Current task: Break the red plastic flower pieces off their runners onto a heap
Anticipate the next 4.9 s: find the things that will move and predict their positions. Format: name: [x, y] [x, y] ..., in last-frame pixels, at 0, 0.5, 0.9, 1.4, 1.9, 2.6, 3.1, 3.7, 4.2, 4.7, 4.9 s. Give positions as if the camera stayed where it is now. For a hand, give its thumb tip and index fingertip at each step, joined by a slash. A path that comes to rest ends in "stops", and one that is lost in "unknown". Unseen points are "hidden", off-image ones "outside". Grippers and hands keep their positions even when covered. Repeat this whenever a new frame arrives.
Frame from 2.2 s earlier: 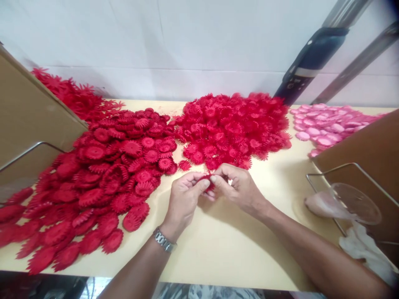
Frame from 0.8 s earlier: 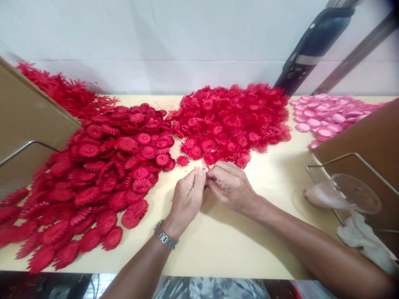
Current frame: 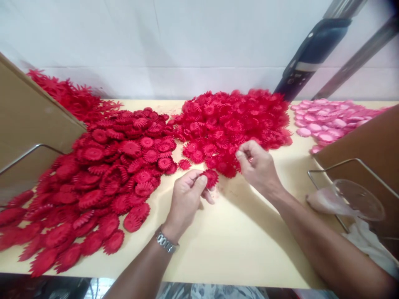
stack of red flower pieces: [209, 179] [205, 180] [204, 179] [201, 183] [207, 187] [208, 186] [212, 185] [205, 182] [202, 184] [205, 189] [207, 190]
left hand: [204, 174]/[205, 181] [205, 178]/[208, 179] [208, 177]/[208, 178] [208, 181]/[207, 185] [205, 177]/[202, 191] [206, 176]/[204, 194] [210, 179]/[209, 189] [204, 176]/[203, 185] [205, 179]/[203, 184] [205, 176]/[196, 193] [208, 176]/[204, 195]
right hand: [240, 152]/[242, 156] [213, 176]/[217, 184] [214, 177]/[219, 186] [212, 185]/[214, 193] [210, 188]/[214, 195] [210, 188]/[212, 190] [222, 177]/[226, 182] [231, 165]/[226, 165] [222, 175]/[216, 177] [218, 180]/[217, 186] [209, 191]/[212, 193]

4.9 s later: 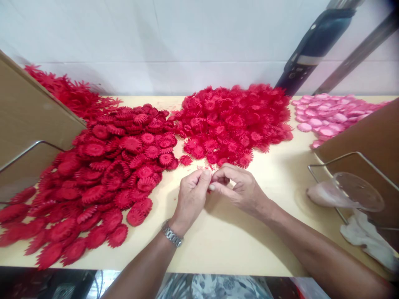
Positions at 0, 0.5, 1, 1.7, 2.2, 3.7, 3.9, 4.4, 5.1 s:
stack of red flower pieces: [209, 184] [217, 179] [214, 176] [214, 179] [206, 178] [215, 177] [215, 179] [212, 171] [215, 173]
left hand: [211, 171]/[207, 190] [218, 179]/[216, 188] [209, 173]/[208, 187] [212, 176]/[215, 181] [211, 175]/[209, 177] [216, 177]/[213, 191] [213, 174]/[210, 189] [210, 172]/[210, 182] [212, 174]/[216, 180]
right hand: [212, 185]/[215, 188] [221, 180]/[225, 187] [224, 174]/[228, 179] [217, 177]/[219, 183] [223, 169]/[216, 175] [221, 179]/[221, 185] [224, 174]/[227, 181] [232, 167]/[233, 172] [220, 173]/[220, 177]

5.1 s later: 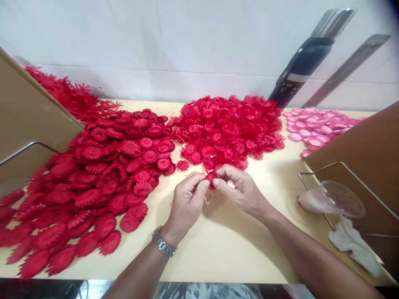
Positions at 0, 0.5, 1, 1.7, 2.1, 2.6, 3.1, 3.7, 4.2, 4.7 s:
stack of red flower pieces: [211, 179] [203, 184] [204, 188] [211, 189] [213, 184] [197, 179] [211, 181] [208, 180] [354, 190] [326, 191]
left hand: [208, 180]/[212, 186] [206, 179]/[204, 183] [203, 177]/[198, 194] [211, 182]/[206, 198] [213, 184]/[211, 195] [200, 177]/[200, 187] [206, 179]/[210, 184] [210, 181]/[208, 180] [217, 185]/[215, 184] [215, 188]/[210, 184]
right hand: [216, 179]/[216, 183] [213, 184]/[210, 187] [216, 183]/[212, 189] [214, 188]/[215, 193] [219, 184]/[222, 191] [246, 162]/[247, 169] [223, 175]/[221, 176] [217, 180]/[218, 186] [376, 192]/[379, 206] [342, 192]/[337, 200]

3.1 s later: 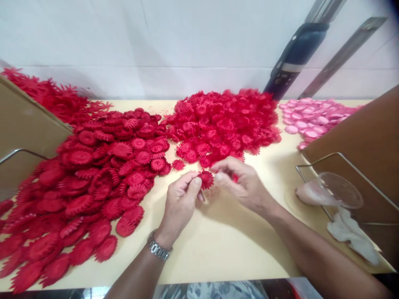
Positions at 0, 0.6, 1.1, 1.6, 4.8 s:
stack of red flower pieces: [206, 179] [203, 179] [350, 181] [323, 182] hidden
left hand: [201, 179]/[206, 183] [205, 180]/[204, 179] [212, 184]/[211, 183] [211, 187]/[206, 183] [164, 153]/[182, 139]
right hand: [218, 173]/[216, 174] [212, 179]/[213, 184] [373, 181]/[376, 196] [339, 182]/[334, 191] [154, 169]/[156, 138]

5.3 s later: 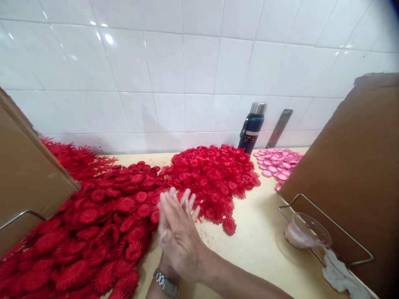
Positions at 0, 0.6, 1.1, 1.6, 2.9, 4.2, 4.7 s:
stack of red flower pieces: hidden hidden hidden [198, 218] [207, 213] stops
left hand: [161, 215]/[177, 193] [173, 205]/[186, 190] [187, 203]/[197, 195] [189, 203]/[199, 200] [209, 212]/[203, 220] [212, 218]/[207, 230] [209, 216]/[207, 218]
right hand: [157, 231]/[161, 197] [175, 204]/[177, 181] [183, 197]/[181, 177] [206, 215]/[200, 208] [215, 212]/[210, 204] [217, 209]/[219, 217] [218, 206]/[214, 202]

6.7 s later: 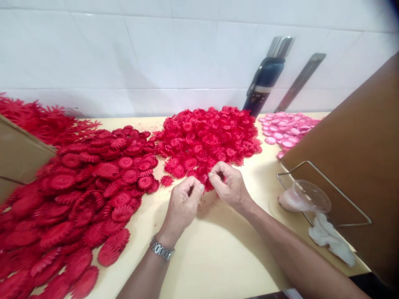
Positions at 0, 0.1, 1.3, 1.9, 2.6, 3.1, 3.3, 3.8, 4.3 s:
stack of red flower pieces: [203, 184] [203, 183] [191, 182] [196, 191] [197, 182] [201, 188] [202, 188] [204, 181] [204, 183]
left hand: [203, 185]/[198, 198] [201, 184]/[195, 198] [196, 181]/[195, 182] [195, 179]/[187, 197] unknown
right hand: [211, 176]/[215, 182] [216, 171]/[219, 178] [209, 176]/[210, 184] [197, 188]/[200, 190] [204, 181]/[200, 186] [203, 181]/[204, 185] [203, 181]/[204, 184] [206, 176]/[208, 183] [206, 173]/[219, 187]

